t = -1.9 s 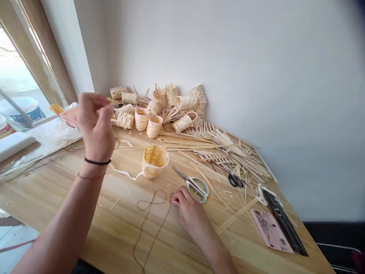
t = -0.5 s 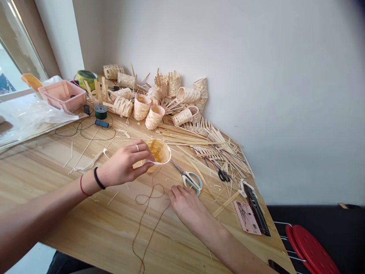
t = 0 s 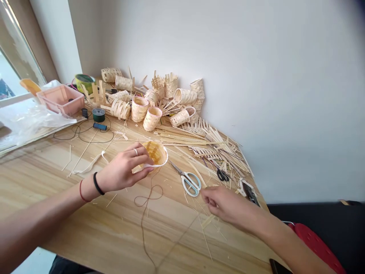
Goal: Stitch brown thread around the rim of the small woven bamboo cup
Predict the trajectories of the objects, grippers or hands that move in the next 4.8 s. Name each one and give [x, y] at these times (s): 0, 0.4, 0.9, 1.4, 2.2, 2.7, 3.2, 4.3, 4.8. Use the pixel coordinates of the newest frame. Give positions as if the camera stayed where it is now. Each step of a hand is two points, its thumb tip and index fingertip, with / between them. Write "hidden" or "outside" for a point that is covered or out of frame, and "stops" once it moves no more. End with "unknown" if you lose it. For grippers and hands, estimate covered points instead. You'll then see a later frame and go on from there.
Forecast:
small woven bamboo cup with white trim: [153, 156] [151, 160] [154, 164] stops
brown thread: [145, 213] [163, 214] [173, 212] [164, 211] [164, 216] [164, 216] [166, 217] [161, 221] [162, 219]
left hand: [153, 168]/[154, 167] [155, 169]/[160, 172] [162, 173]/[165, 177] [159, 178]/[165, 179] [161, 177]/[165, 180] [161, 177]/[164, 181] [161, 177]/[165, 182] [162, 179]/[166, 183] [162, 180]/[168, 183]
right hand: [213, 203]/[211, 208] [215, 172]/[215, 178] [181, 183]/[180, 196] [167, 191]/[174, 204] [167, 191]/[173, 204] [166, 191]/[174, 205] [168, 189]/[174, 206] [165, 195]/[169, 205] [168, 189]/[166, 199]

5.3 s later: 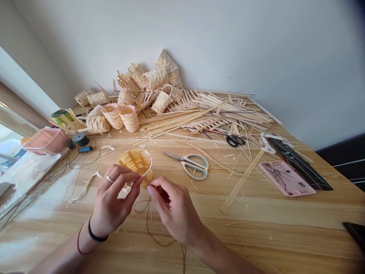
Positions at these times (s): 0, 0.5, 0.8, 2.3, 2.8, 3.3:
small woven bamboo cup with white trim: [136, 165] [127, 161] [131, 160] [121, 157] [109, 157] [127, 162]
left hand: [137, 177]/[140, 178] [133, 174]/[133, 172] [143, 182]/[139, 174] [130, 168]/[127, 167] [119, 160]/[115, 162] [135, 176]/[134, 179]
right hand: [149, 187]/[150, 198] [154, 181]/[153, 192] [156, 177]/[155, 187] unknown

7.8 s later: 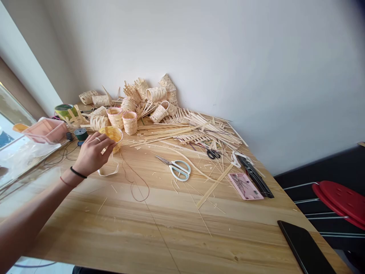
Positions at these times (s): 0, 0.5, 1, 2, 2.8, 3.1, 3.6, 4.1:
small woven bamboo cup with white trim: [111, 139] [110, 139] [127, 153] [127, 153] [117, 148] stops
brown thread: hidden hidden [149, 224] [143, 192] [138, 196] [137, 198] [139, 209] [136, 210]
left hand: [115, 144]/[114, 146] [113, 145]/[113, 148] [130, 161]/[132, 160] [125, 165]/[132, 161] [119, 157]/[123, 156] [116, 157]/[125, 158] [112, 158]/[119, 164] [112, 159]/[120, 164]

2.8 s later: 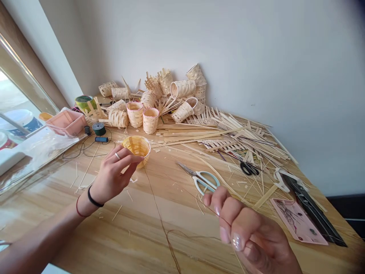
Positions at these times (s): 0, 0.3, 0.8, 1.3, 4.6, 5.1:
small woven bamboo cup with white trim: [136, 151] [135, 151] [135, 151] [135, 152] [130, 149] [147, 166]
brown thread: [167, 232] [166, 234] [159, 234] [156, 236] hidden [170, 260]
left hand: [137, 161]/[143, 162] [135, 162]/[145, 164] [130, 162]/[136, 170] [130, 163]/[138, 170] [134, 156]/[137, 157] [145, 173]/[148, 174]
right hand: [250, 249]/[236, 254] [249, 243]/[236, 249] [182, 211]/[179, 221] [169, 191]/[166, 198] unknown

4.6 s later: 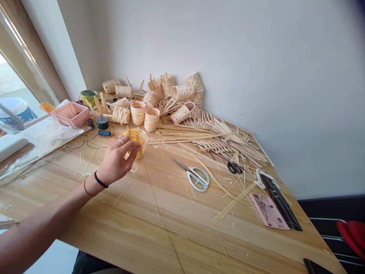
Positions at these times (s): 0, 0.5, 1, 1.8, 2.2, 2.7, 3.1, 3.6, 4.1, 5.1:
small woven bamboo cup with white trim: [135, 142] [150, 156] [155, 158] [156, 160] [153, 157] [148, 154] [145, 152] [142, 149] [145, 152] [150, 155]
brown thread: hidden [168, 229] [169, 222] [170, 220] [172, 216] [168, 214] [166, 222] [143, 185] [153, 193] [163, 212]
left hand: [138, 148]/[140, 149] [148, 163]/[150, 164] [152, 167]/[155, 168] [151, 170]/[158, 171] [151, 168]/[155, 170] [146, 162]/[150, 164] [143, 158]/[145, 159] [141, 154]/[144, 155] [144, 157]/[147, 159] [151, 165]/[153, 167]

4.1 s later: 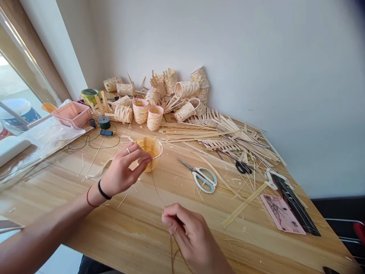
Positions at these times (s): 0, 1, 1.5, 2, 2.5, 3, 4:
brown thread: [159, 196] [171, 218] [174, 223] [175, 223] [176, 223] [175, 224] [173, 224]
left hand: [148, 158]/[151, 161] [155, 167]/[158, 169] [153, 164]/[155, 167] [151, 162]/[153, 163] [152, 164]/[151, 161] [150, 160]/[151, 157] [150, 160]/[150, 157]
right hand: [165, 215]/[167, 229] [169, 180]/[164, 182] [175, 187]/[170, 193] [175, 183]/[171, 188] [175, 184]/[172, 188] [171, 179]/[167, 183] [178, 202]/[173, 205]

